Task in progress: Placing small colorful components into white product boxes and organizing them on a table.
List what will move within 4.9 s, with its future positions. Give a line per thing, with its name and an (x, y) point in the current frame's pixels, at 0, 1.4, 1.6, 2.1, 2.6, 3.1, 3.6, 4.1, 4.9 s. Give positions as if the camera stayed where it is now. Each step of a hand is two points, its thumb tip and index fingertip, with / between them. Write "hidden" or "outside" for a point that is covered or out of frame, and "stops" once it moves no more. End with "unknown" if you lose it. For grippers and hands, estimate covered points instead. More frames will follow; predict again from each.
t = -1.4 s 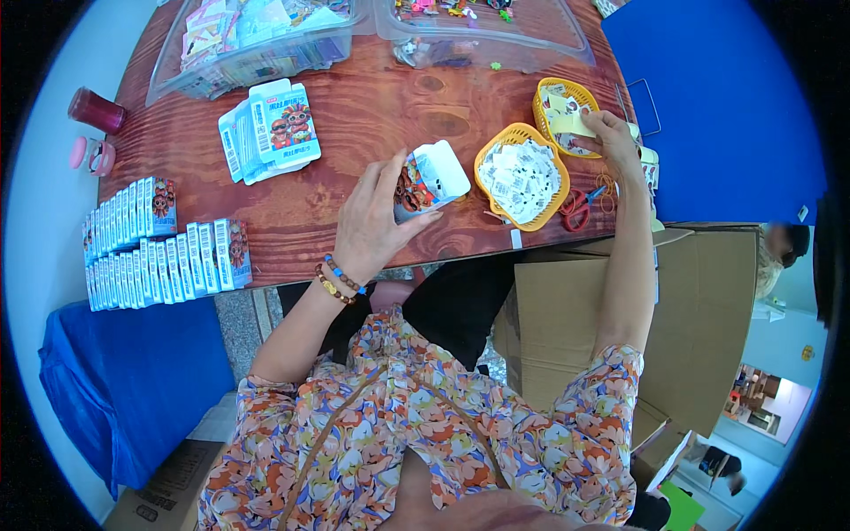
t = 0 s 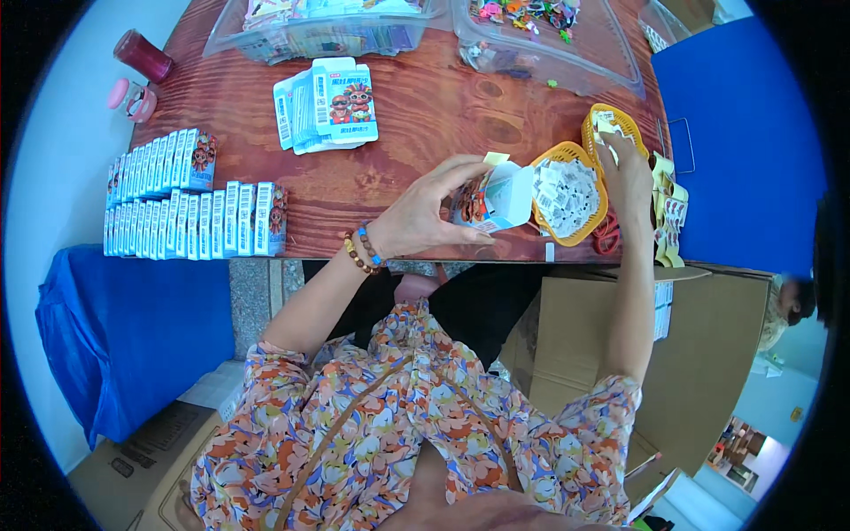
light blue cartoon product box: (489, 199) (454, 178) (450, 194) (438, 229) (433, 241) (437, 246) (437, 254) stops
left hand: (486, 246)/(492, 165) (453, 197)/(428, 149) (437, 203)/(427, 155) (429, 224)/(432, 194) (432, 239)/(426, 201) (431, 245)/(432, 206) (432, 249)/(436, 215) (433, 252)/(438, 219) (440, 257)/(429, 216)
right hand: (601, 145)/(606, 139) (477, 183)/(478, 158) (478, 196)/(473, 172) (464, 214)/(457, 198) (467, 220)/(453, 201) (473, 217)/(455, 206) (479, 221)/(465, 207) (472, 233)/(460, 218) (469, 234)/(453, 217)

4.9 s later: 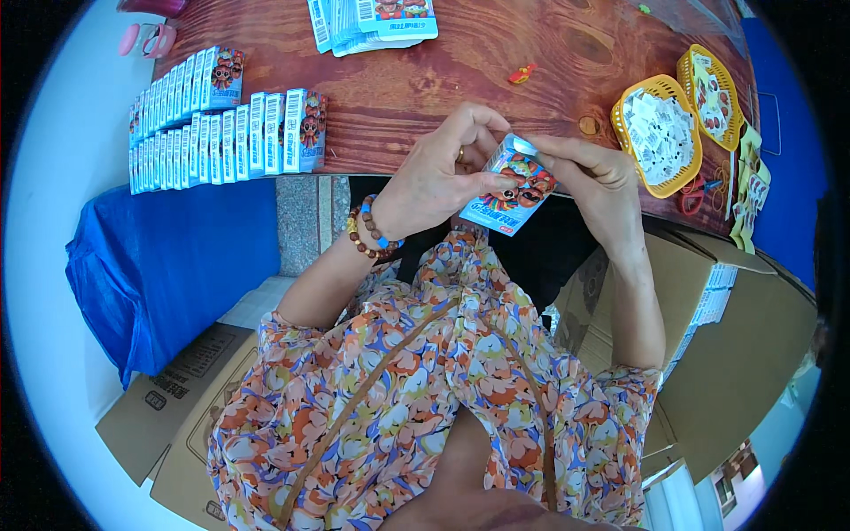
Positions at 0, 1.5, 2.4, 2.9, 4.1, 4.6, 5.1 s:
light blue cartoon product box: (510, 186) (521, 183) (234, 60) (232, 68) stops
light blue cartoon product box: (398, 15) (398, 15) (398, 1) (412, 56) (490, 125) (489, 151) (489, 171)
left hand: (511, 185)/(501, 132) (514, 170)/(528, 131) (242, 43)/(241, 31) (394, 48)/(360, 8) (485, 131)/(458, 61) (484, 161)/(477, 104) (489, 171)/(471, 106)
right hand: (548, 162)/(530, 138) (556, 184)/(552, 146) (429, 41)/(412, 3) (459, 104)/(438, 82) (522, 110)/(526, 84) (528, 118)/(519, 109) (535, 136)/(516, 114)

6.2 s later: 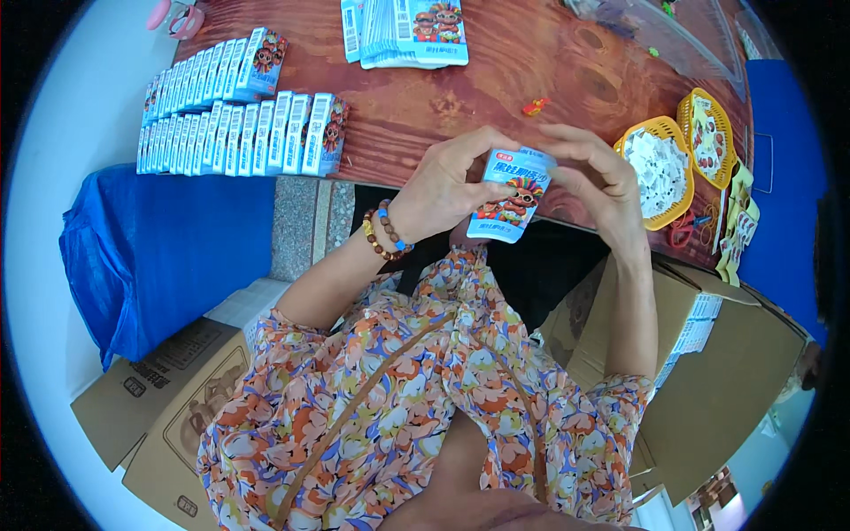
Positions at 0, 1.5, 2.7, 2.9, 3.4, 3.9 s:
light blue cartoon product box: (509, 194) (462, 94) (479, 68) (500, 86) (549, 92) (536, 92)
pale green picture card: hidden outside (482, 68) (501, 89) (548, 93) (536, 93)
left hand: (510, 195)/(518, 145) (489, 137)/(448, 67) (500, 111)/(454, 33) (514, 130)/(478, 48) (552, 130)/(536, 50) (545, 130)/(522, 52)
right hand: (551, 177)/(541, 151) outside (546, 113)/(547, 87) (552, 120)/(550, 104) (656, 7)/(660, 8) (631, 7)/(638, 10)

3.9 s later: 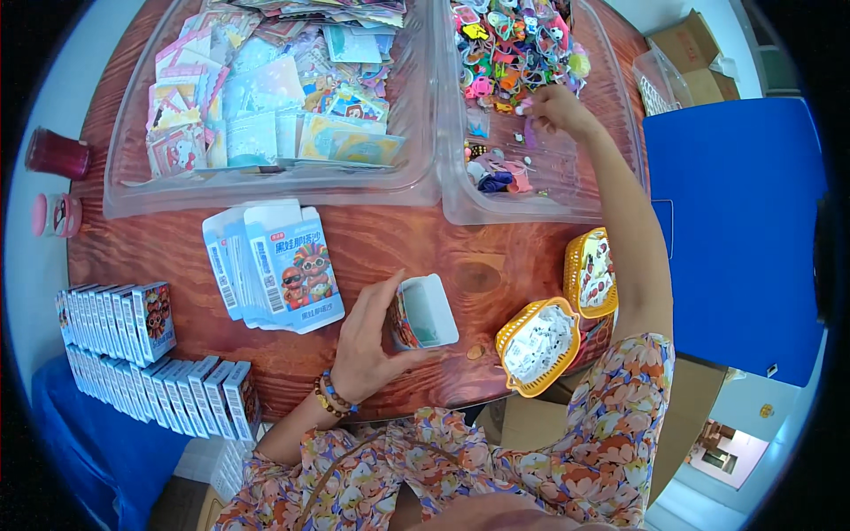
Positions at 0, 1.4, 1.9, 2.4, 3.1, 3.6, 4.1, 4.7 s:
light blue cartoon product box: (420, 315) (445, 369) (445, 375) (461, 371) (475, 366) (465, 363) (441, 356) (431, 357)
small white sachet: hidden hidden (551, 318) (559, 313) (505, 368) (471, 359) (436, 350) hidden
left hand: (433, 348)/(402, 269) (451, 394)/(432, 346) (450, 398)/(431, 347) (460, 396)/(449, 349) (468, 385)/(470, 347) (462, 383)/(456, 339) (448, 380)/(421, 334) (439, 374)/(414, 337)
right hand: (522, 110)/(531, 113) (540, 325)/(544, 317) (551, 316)/(551, 319) (556, 328)/(556, 320) (506, 378)/(510, 361) (488, 372)/(496, 347) (604, 245)/(606, 238) (455, 372)/(459, 358)

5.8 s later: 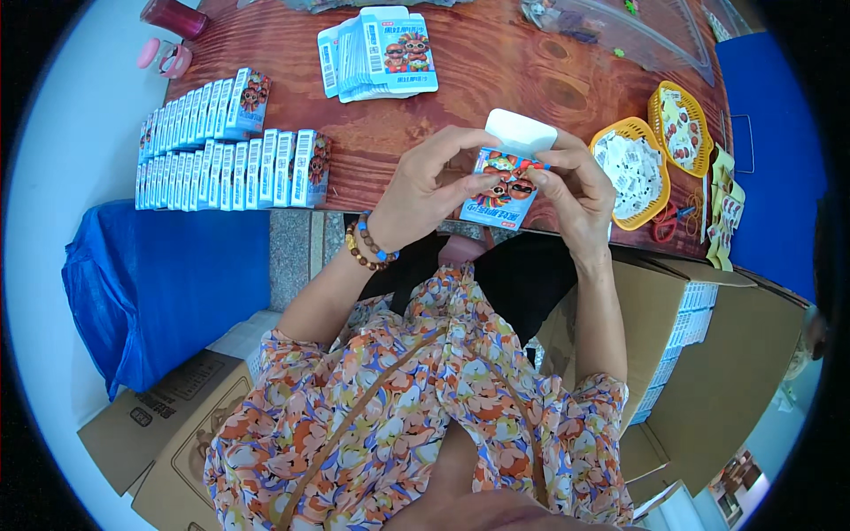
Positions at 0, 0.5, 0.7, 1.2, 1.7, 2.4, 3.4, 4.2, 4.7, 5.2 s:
light blue cartoon product box: (506, 179) (498, 201) (498, 206) (493, 213) (497, 205) (254, 77) (260, 99) stops
light blue cartoon product box: (401, 52) (401, 52) (401, 52) (401, 52) (401, 52) (401, 48) (487, 165) (492, 156) (492, 184) (490, 203)
left hand: (488, 179)/(494, 143) (492, 193)/(486, 157) (494, 202)/(482, 157) (488, 210)/(483, 159) (493, 198)/(500, 152) (246, 64)/(244, 45) (475, 176)/(472, 118) (491, 176)/(472, 123) (479, 192)/(479, 138) (483, 208)/(481, 153)
right hand: (534, 172)/(537, 157) (542, 167)/(527, 160) (533, 180)/(520, 165) (535, 189)/(514, 173) (525, 205)/(513, 167) (427, 100)/(415, 51) (521, 124)/(512, 121) (517, 159)/(530, 132) (523, 168)/(527, 154) (529, 162)/(516, 154)

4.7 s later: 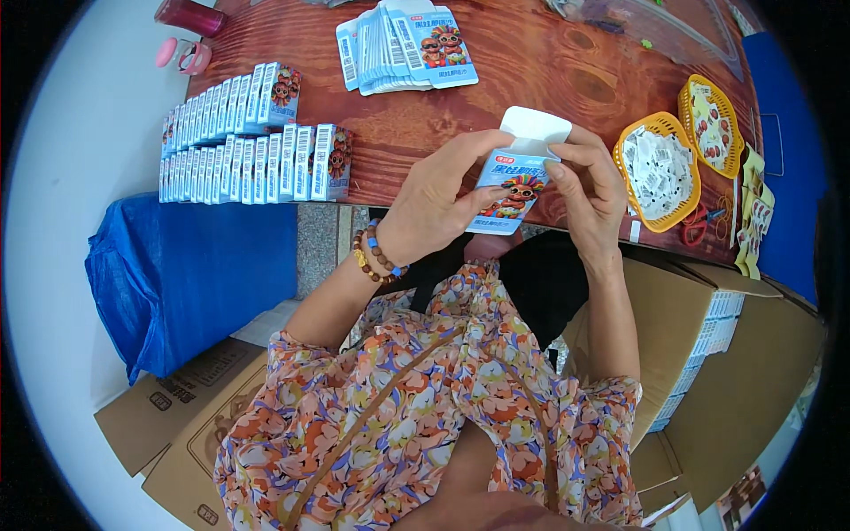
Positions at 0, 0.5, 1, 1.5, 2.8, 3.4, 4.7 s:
light blue cartoon product box: (514, 181) (507, 199) (499, 208) (502, 208) (437, 70) (451, 59) (543, 65)
blue and yellow picture card: hidden hidden hidden hidden outside (528, 39) (546, 118)
left hand: (501, 189)/(501, 132) (506, 205)/(503, 148) (502, 214)/(496, 151) (513, 210)/(515, 145) (495, 134)/(436, 63) (492, 111)/(445, 40) (547, 155)/(527, 68)
right hand: (548, 164)/(551, 149) (553, 158)/(540, 149) (548, 180)/(533, 163) (548, 184)/(534, 152) outside (578, 37)/(569, 34) outside

